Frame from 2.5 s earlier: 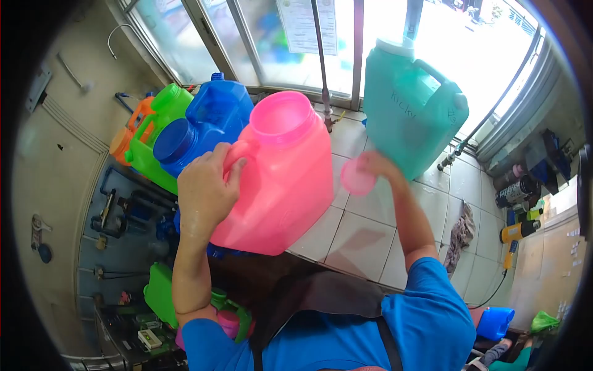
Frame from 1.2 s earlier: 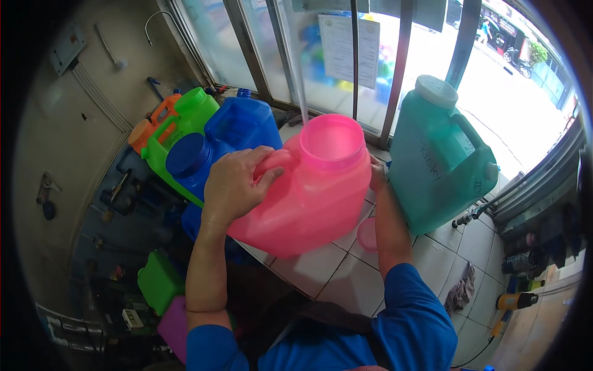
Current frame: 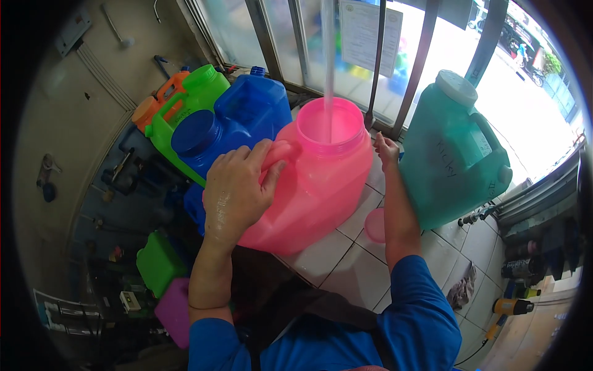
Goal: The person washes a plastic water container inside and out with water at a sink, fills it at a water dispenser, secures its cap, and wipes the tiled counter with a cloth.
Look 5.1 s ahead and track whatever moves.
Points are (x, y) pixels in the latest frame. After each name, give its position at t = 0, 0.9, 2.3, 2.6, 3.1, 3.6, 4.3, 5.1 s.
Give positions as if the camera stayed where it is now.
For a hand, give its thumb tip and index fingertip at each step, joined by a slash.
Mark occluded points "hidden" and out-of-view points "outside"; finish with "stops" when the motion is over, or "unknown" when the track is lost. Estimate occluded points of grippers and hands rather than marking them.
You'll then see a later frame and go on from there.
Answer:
pink water container: (310, 185) (309, 187) (309, 219) (283, 223) (267, 226) stops
pink screw cap: (376, 225) (376, 225) (344, 162) (290, 148) (263, 152) (257, 154) (261, 156) (266, 158)
teal water container with white cap: (452, 156) (452, 156) (452, 156) (454, 164) (377, 175) stops
sliding window with paper notice: (371, 39) (371, 39) (371, 39) (371, 39) (371, 39) (368, 53) (445, 88) (483, 112)
left hand: (279, 164)/(268, 144) (280, 160)/(273, 140) (275, 208)/(273, 183) (243, 205)/(232, 187) (225, 209)/(213, 192) (219, 207)/(210, 191) (223, 208)/(213, 193) (224, 209)/(212, 192)
right hand: (378, 132)/(375, 139) (477, 172)/(489, 171) (393, 205)/(417, 151) (487, 146)/(488, 134) (438, 119)/(432, 124) (442, 125)/(440, 120) (497, 180)/(497, 161) (551, 187)/(548, 182)

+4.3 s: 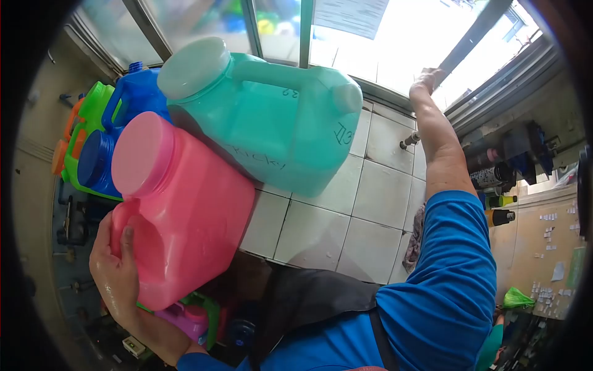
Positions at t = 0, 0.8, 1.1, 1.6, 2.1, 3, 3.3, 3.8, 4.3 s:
pink water container: (183, 218) (187, 216) (188, 220) (188, 219) (187, 219) (194, 226) (198, 171) (191, 168) (191, 168)
pink screw cap: (141, 154) (144, 155) (143, 155) (142, 156) (149, 158) (175, 143) (179, 78) (194, 85) (194, 85)
teal water container with white cap: (269, 122) (269, 122) (269, 122) (269, 122) (269, 122) (330, 156) (355, 186) (317, 278) (207, 368)
sliding window with paper notice: (350, 16) (391, 19) (373, 15) (375, 24) (392, 5) stops
left hand: (124, 224)/(116, 212) (126, 224)/(115, 212) (125, 223)/(115, 210) (125, 226)/(118, 213) (130, 231)/(115, 213) (149, 207)/(144, 200) (153, 135)/(152, 132) (304, 301)/(270, 256) outside
right hand: (433, 94)/(428, 76) (502, 88)/(497, 84) (470, 93)/(468, 86) (475, 98)/(466, 79) (490, 110)/(492, 106) (388, 107)/(381, 75) (430, 165)/(424, 125) (388, 264)/(365, 217) outside/(184, 369)

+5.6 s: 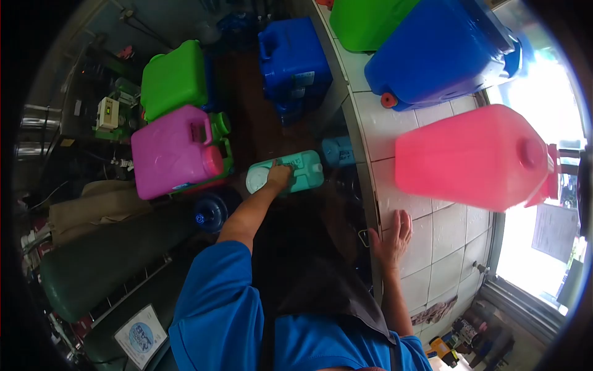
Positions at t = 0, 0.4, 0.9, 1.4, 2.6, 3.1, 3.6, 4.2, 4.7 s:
pink water container: (477, 158) (477, 158) (477, 158) (477, 158) (525, 241) (497, 243) (525, 242) (510, 249) (499, 257)
pink screw cap: (549, 176) (549, 176) (549, 176) (549, 176) hidden (556, 195) hidden (562, 188) (545, 205)
teal water container with white cap: (287, 173) (289, 142) (289, 127) (291, 136) stops
left hand: (287, 179)/(289, 174) (287, 147)/(288, 147) (290, 129)/(290, 132) (300, 109)/(298, 101) unknown
right hand: (374, 229)/(399, 211) (371, 225)/(398, 208) (374, 225)/(399, 211) (375, 231)/(402, 214) (486, 304)/(493, 269) (482, 308)/(480, 291) (495, 326)/(496, 306) (474, 319)/(479, 309) (479, 326)/(482, 307)

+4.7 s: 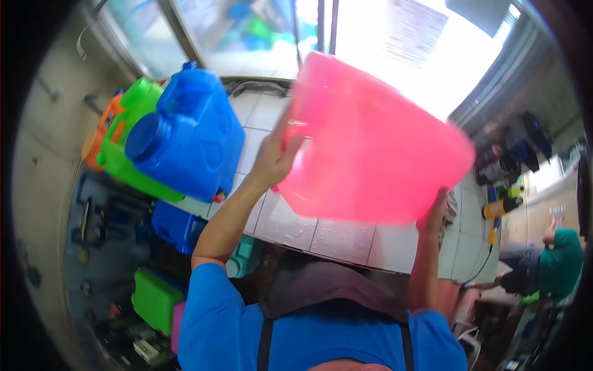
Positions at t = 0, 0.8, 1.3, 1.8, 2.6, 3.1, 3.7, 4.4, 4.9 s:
pink water container: (371, 148) (386, 156) (391, 152) (403, 153) (427, 190) (420, 189) (313, 153) (217, 60) (186, 66)
pink screw cap: (306, 85) (311, 107) (349, 73) (384, 91) (425, 163) (431, 162) (284, 115) (178, 60) (143, 83)
blue water container with dark blue cap: (190, 134) (190, 134) (190, 134) (201, 140) (315, 120) (385, 95) (381, 82) stops
left hand: (299, 135)/(293, 102) (313, 125)/(309, 109) (439, 129)/(425, 99) (184, 87)/(163, 82) (331, 64)/(328, 56) (404, 60)/(409, 51) (262, 197)/(265, 186) (205, 103)/(204, 96) (208, 85)/(206, 97)
right hand: (455, 187)/(445, 168) (457, 220)/(461, 193) (452, 192)/(470, 168) (460, 147)/(474, 126) (485, 174)/(495, 148) (483, 186)/(498, 160) (337, 131)/(359, 99) (178, 37)/(172, 9) (167, 33)/(153, 9)

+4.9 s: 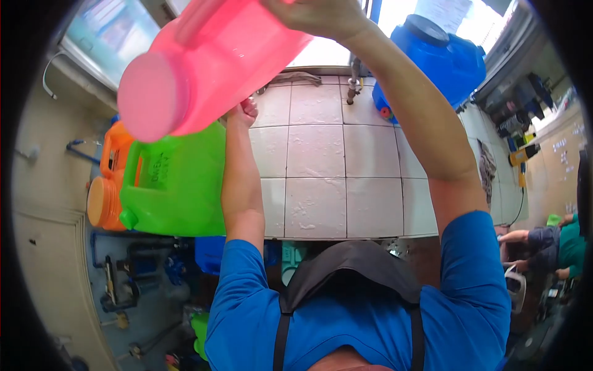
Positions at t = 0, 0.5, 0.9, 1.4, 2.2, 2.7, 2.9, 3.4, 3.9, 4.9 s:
pink water container: (218, 60) (221, 60) (235, 49) (234, 57) (272, 76) (389, 129) (416, 135) (428, 137) (466, 152) (522, 159)
pink screw cap: (150, 96) (159, 104) (154, 54) (159, 71) (186, 87) (333, 86) (378, 85) (399, 98) (497, 131) (530, 163)
left hand: (238, 83)/(241, 98) (238, 84)/(237, 96) (240, 86)/(241, 101) (250, 91)/(246, 104) (274, 124)/(278, 133) (337, 191)/(332, 189) (358, 183)/(356, 189) (368, 186)/(362, 186) (459, 150)/(469, 75) (535, 202)/(535, 129)
right hand: outside outside outside outside (315, 19)/outside (461, 108)/(480, 83) (479, 118)/(496, 97) (489, 127)/(508, 107) (491, 124)/(506, 104) (516, 173)/(542, 164)

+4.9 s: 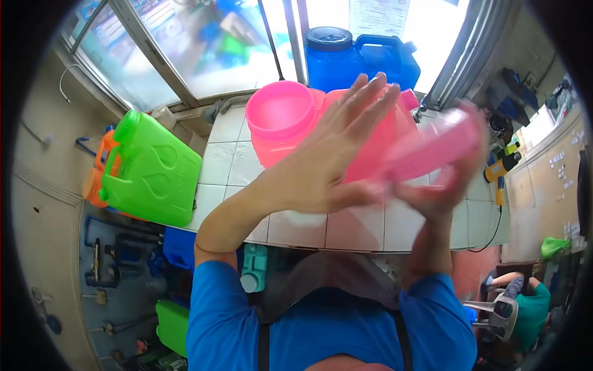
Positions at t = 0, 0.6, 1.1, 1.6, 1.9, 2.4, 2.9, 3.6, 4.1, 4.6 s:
pink water container: (338, 134) (333, 155) (290, 161) (355, 165) (259, 133) (255, 102) (217, 95) (304, 138) (412, 184) (415, 186)
pink screw cap: (431, 151) (427, 205) (423, 208) (423, 208) (423, 208) (423, 208) (423, 208) (423, 208) (426, 199) (430, 206)
left hand: (385, 197)/(396, 91) (347, 110)/(345, 100) (240, 105)/(242, 89) (381, 244)/(389, 229) (223, 94)/(220, 78) (195, 112)/(198, 106) (184, 107)/(191, 98) (248, 86)/(253, 63) (405, 148)/(434, 152) (406, 160)/(440, 154)
right hand: (392, 166)/(438, 144) (405, 182)/(401, 178) (371, 174)/(356, 175) (381, 189)/(389, 171) (414, 164)/(391, 162) (204, 82)/(233, 50) (146, 82)/(191, 35) (368, 209)/(367, 201) (408, 218)/(433, 201) (415, 210)/(431, 204)

